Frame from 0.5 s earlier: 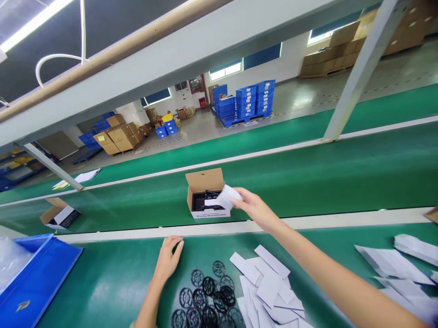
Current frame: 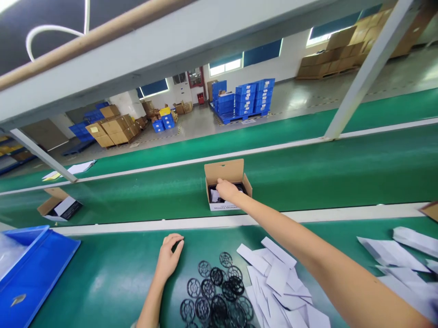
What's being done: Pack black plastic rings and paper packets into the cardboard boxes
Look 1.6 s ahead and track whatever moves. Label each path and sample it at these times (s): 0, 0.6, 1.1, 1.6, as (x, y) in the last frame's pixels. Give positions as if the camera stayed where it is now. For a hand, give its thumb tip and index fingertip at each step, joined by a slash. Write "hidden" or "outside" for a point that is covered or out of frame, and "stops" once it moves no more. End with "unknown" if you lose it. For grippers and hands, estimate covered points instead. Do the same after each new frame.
white paper pouch: (215, 195) (261, 201) stops
black plastic ring: hidden (201, 260) (277, 279) (232, 265)
flat white paper packet: (279, 252) (277, 249) (288, 271) (232, 300)
left hand: (183, 241)/(185, 240) (202, 265)/(204, 264) (282, 286)/(285, 268) (238, 275)/(238, 273)
right hand: (222, 189)/(219, 191) (283, 254)/(278, 244) (294, 272)/(283, 268) (436, 294)/outside

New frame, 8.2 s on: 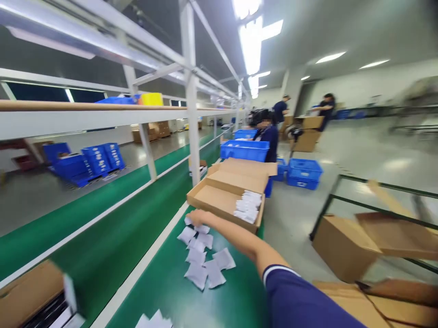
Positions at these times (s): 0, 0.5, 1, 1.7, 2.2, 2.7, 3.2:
white paper pouch: (188, 220) (180, 228) (184, 264) (176, 278) (174, 285) stops
right hand: (193, 223)/(190, 219) (178, 229)/(176, 218) (178, 248)/(178, 263) (179, 272)/(175, 272) (176, 281)/(172, 281) stops

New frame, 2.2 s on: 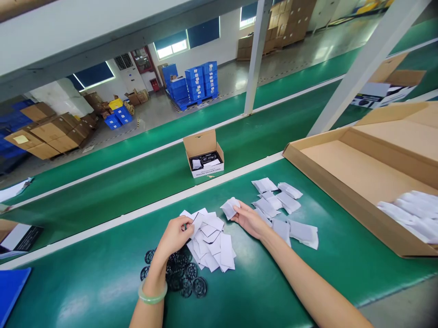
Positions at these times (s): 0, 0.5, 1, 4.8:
white paper pouch: (231, 208) (230, 208) (230, 208) (189, 182)
flat white paper packet: (188, 218) (203, 235) (188, 219) (117, 215)
left hand: (192, 227)/(192, 233) (206, 240)/(211, 240) (185, 223)/(192, 222) (114, 213)/(108, 206)
right hand: (233, 207)/(230, 204) (232, 207)/(229, 205) (232, 207)/(228, 204) (168, 187)/(172, 180)

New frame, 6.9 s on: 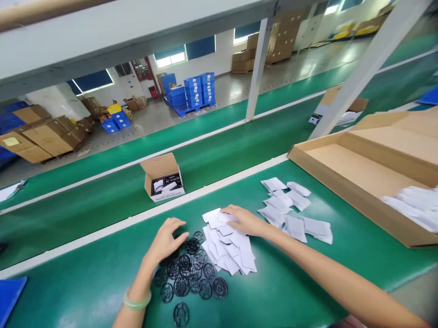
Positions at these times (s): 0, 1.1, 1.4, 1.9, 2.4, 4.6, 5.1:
black plastic ring: hidden (200, 231) (185, 228) (184, 229) (181, 222) hidden hidden
flat white paper packet: (226, 217) (203, 214) (186, 214) (180, 218) (172, 222) hidden (167, 212)
white paper pouch: (298, 189) (298, 189) (296, 185) (319, 185) (262, 210) hidden (244, 198)
left hand: (187, 232)/(187, 224) (203, 217)/(199, 218) (189, 216)/(183, 208) (188, 218)/(185, 219) (186, 218)/(181, 220) unknown
right hand: (230, 222)/(219, 213) (274, 198)/(270, 192) (301, 191)/(296, 183) (319, 183)/(312, 183) (260, 202)/(251, 196) unknown

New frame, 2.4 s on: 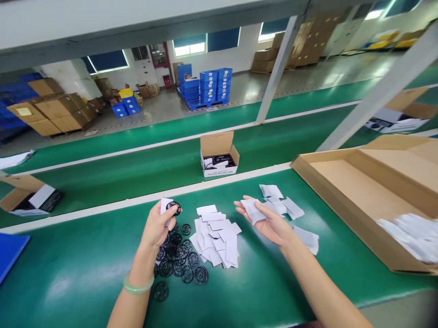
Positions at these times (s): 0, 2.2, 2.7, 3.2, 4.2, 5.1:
black plastic ring: (173, 209) hidden hidden (186, 228) hidden hidden
flat white paper packet: (166, 207) hidden (162, 198) (184, 222) (117, 173) (143, 176)
white paper pouch: (253, 210) hidden (241, 196) (236, 199) (234, 198) (235, 195)

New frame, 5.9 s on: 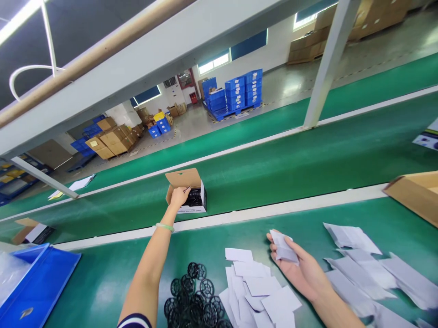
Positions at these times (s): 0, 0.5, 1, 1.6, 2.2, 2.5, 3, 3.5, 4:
flat white paper packet: (188, 201) (201, 200) hidden hidden hidden hidden hidden hidden hidden
white paper pouch: (283, 247) (269, 230) (195, 184) (210, 191) (227, 195) stops
flat white paper packet: (239, 255) (239, 255) (239, 255) (239, 255) (239, 255) (240, 254) (252, 242) (248, 254) (257, 254)
left hand: (190, 188)/(189, 193) (204, 199)/(202, 190) (178, 236)/(185, 230) (175, 244)/(178, 240) (194, 270)/(196, 267) (187, 253)/(190, 250) (242, 282)/(250, 270) (247, 289)/(254, 280) (263, 303)/(269, 306)
right hand: (281, 239)/(275, 232) (272, 225)/(268, 214) (199, 186)/(196, 184) (221, 186)/(216, 187) (236, 238)/(230, 232) (250, 259)/(243, 254) (256, 247)/(254, 245) (256, 252)/(250, 249) (289, 260)/(281, 250)

